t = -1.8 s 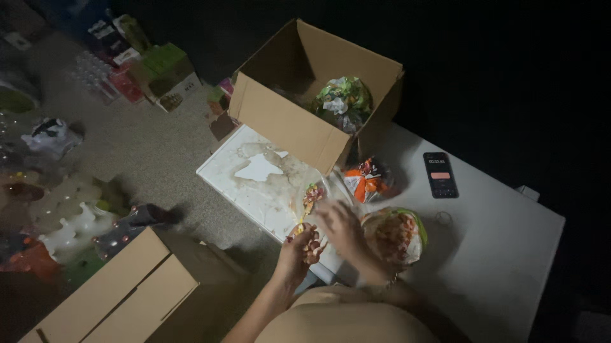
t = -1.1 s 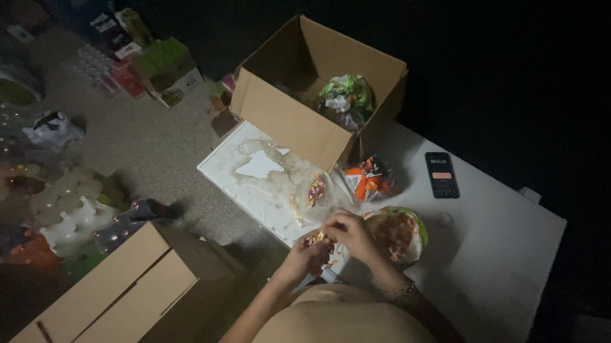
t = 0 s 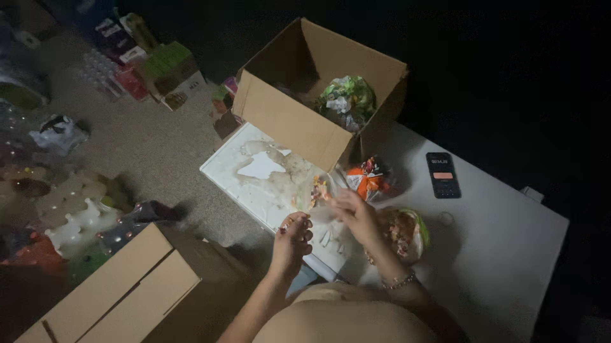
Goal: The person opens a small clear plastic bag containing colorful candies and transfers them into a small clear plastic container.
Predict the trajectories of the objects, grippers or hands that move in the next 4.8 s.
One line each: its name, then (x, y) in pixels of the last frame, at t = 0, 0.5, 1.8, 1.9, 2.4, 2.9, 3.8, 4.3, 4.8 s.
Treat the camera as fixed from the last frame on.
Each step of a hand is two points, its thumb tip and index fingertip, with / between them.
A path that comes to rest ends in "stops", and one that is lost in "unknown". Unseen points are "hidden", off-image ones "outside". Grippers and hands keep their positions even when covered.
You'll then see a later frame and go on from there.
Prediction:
handful of red and yellow candies: (299, 228) hidden (315, 232) (312, 230) (309, 194) (339, 231) (329, 230) (328, 232) (308, 202)
left hand: (304, 218)/(307, 216) (331, 241)/(334, 233) (329, 232)/(329, 229) (326, 229)/(326, 227) (320, 199)/(314, 188) (343, 240)/(345, 220) (326, 211)/(335, 212) (333, 228)/(336, 232) (311, 194)/(312, 196)
right hand: (335, 210)/(340, 195) (319, 241)/(317, 232) (340, 224)/(340, 222) (341, 224)/(341, 224) (354, 228)/(353, 218) (349, 222)/(351, 220) (342, 234)/(340, 224) (351, 228)/(350, 227) (354, 230)/(354, 220)

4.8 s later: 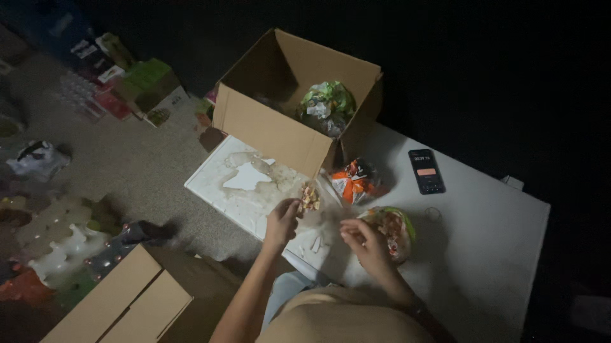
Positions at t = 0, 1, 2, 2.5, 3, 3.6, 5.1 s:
handful of red and yellow candies: (296, 210) (300, 210) hidden hidden hidden (312, 261) hidden
left hand: (298, 201)/(300, 202) (311, 210)/(304, 208) (318, 215)/(319, 217) (309, 204)/(328, 209) (330, 245)/(335, 225) (312, 263)/(314, 245) (304, 198)/(291, 191)
right hand: (343, 234)/(343, 224) (343, 230)/(346, 216) (342, 235)/(342, 227) (325, 247)/(326, 231) (334, 242)/(334, 239) (326, 218)/(332, 196) (319, 188)/(324, 186)

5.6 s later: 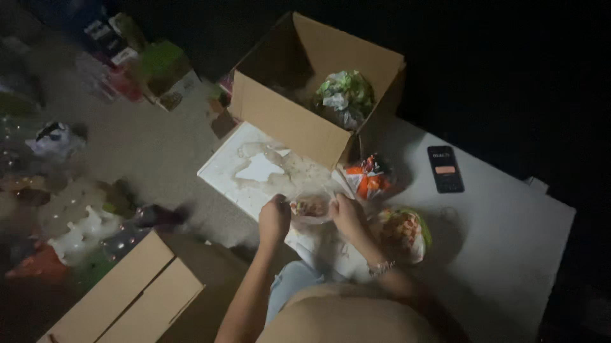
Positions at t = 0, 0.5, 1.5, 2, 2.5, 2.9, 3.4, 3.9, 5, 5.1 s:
clear plastic bag of candies: (309, 207) (309, 201) (314, 195) stops
handful of green and yellow candies: hidden hidden hidden hidden (413, 229) (411, 231) (417, 243) (412, 235) (406, 232) (406, 232)
single yellow wrapped candy: hidden hidden hidden hidden hidden hidden (434, 233) (484, 214) stops
left hand: (285, 206)/(285, 202) (282, 207)/(280, 198) (367, 280)/(374, 277) (366, 273)/(374, 272) (398, 252)/(399, 229) (383, 238)/(393, 226) (324, 184)/(329, 175) (334, 231)/(341, 221) (397, 216)/(403, 216) (394, 215)/(404, 213)
right hand: (332, 203)/(335, 206) (329, 204)/(336, 186) (392, 241)/(390, 227) (397, 234)/(394, 222) (397, 231)/(417, 233) (401, 222)/(401, 234) (417, 256)/(409, 240) (398, 240)/(401, 229) (407, 227)/(411, 221) (409, 226)/(413, 218)

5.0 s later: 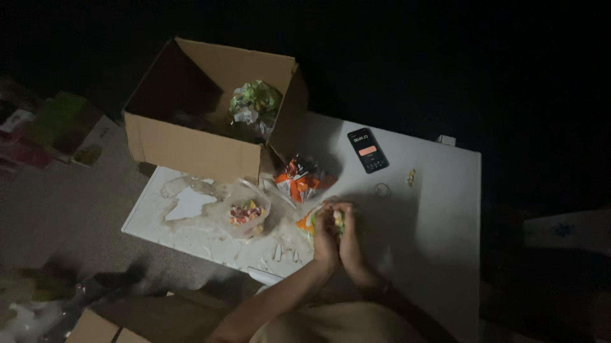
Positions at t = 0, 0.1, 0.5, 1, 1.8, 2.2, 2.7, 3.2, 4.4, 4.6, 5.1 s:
handful of green and yellow candies: (337, 220) (337, 221) (335, 218) (307, 236) (262, 263) (241, 270) (248, 284) (248, 255) (194, 303) (207, 277) hidden
single yellow wrapped candy: (411, 177) (411, 177) (411, 177) (411, 177) (316, 181) hidden hidden hidden hidden hidden hidden
left hand: (326, 208)/(334, 205) (323, 208)/(335, 202) (323, 206)/(334, 204) (329, 216)/(338, 216) (261, 245)/(260, 252) (240, 252)/(243, 260) (244, 270)/(245, 276) (242, 235)/(247, 243) (191, 287)/(195, 301) (197, 262)/(210, 266) (222, 224)/(220, 230)
right hand: (331, 217)/(337, 209) (332, 216)/(338, 206) (340, 226)/(343, 206) (337, 218)/(333, 199) (320, 197)/(322, 186) (243, 257)/(232, 253) (251, 246)/(249, 244) (246, 264)/(243, 252) (256, 240)/(241, 237) (263, 231)/(246, 222) (263, 192)/(263, 190)

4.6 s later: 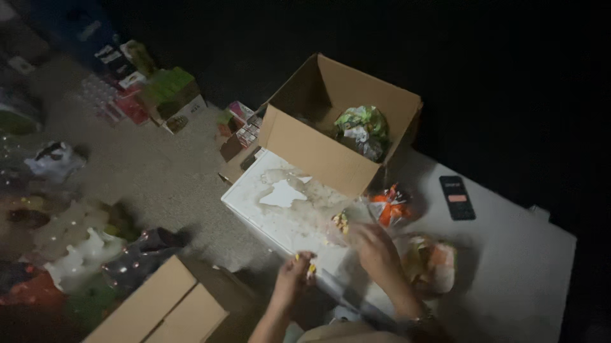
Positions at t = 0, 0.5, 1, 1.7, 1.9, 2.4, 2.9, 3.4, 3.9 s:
clear plastic bag of candies: (340, 225) (340, 229) (351, 242) (356, 235) (342, 230) (349, 233) (348, 241) (342, 245) (350, 247)
handful of green and yellow candies: (309, 268) hidden hidden hidden hidden hidden hidden hidden (339, 266)
left hand: (305, 252)/(312, 259) (321, 226)/(317, 230) (326, 233)/(316, 241) (352, 247)/(351, 243) (319, 245)/(319, 249) (344, 254)/(343, 256) (334, 232)/(333, 232) (324, 244)/(326, 240) (349, 266)/(357, 267)
right hand: (366, 244)/(352, 231) (367, 210)/(365, 207) (376, 238)/(392, 215) (360, 216)/(358, 204) (364, 208)/(364, 208) (368, 244)/(363, 234) (349, 249)/(348, 227) (357, 240)/(350, 236) (359, 282)/(359, 281)

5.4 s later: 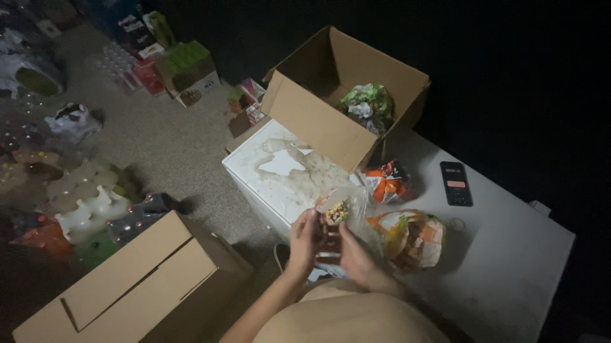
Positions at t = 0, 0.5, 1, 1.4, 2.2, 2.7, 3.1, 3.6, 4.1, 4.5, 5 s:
clear plastic bag of candies: (336, 211) (336, 211) (350, 202) (334, 209) (317, 201) (316, 204) (318, 191) stops
handful of green and yellow candies: hidden hidden (373, 241) hidden hidden hidden hidden (337, 221) (341, 221) (339, 233) (342, 224)
left hand: (317, 212)/(325, 223) (379, 232)/(378, 209) (361, 211)/(351, 175) (320, 199)/(318, 197) (309, 195)/(315, 190) (314, 206)/(319, 198) (351, 227)/(343, 211) (321, 220)/(326, 209) (319, 196)/(320, 186) (328, 221)/(328, 215) (321, 217)/(321, 214)
right hand: (336, 219)/(322, 224) (358, 217)/(348, 225) (370, 221)/(369, 234) (350, 230)/(351, 230) (326, 192)/(332, 197) (329, 193)/(330, 190) (344, 204)/(343, 198) (342, 202)/(338, 210) (346, 203)/(338, 208) (336, 209)/(334, 207) (341, 209)/(338, 206)

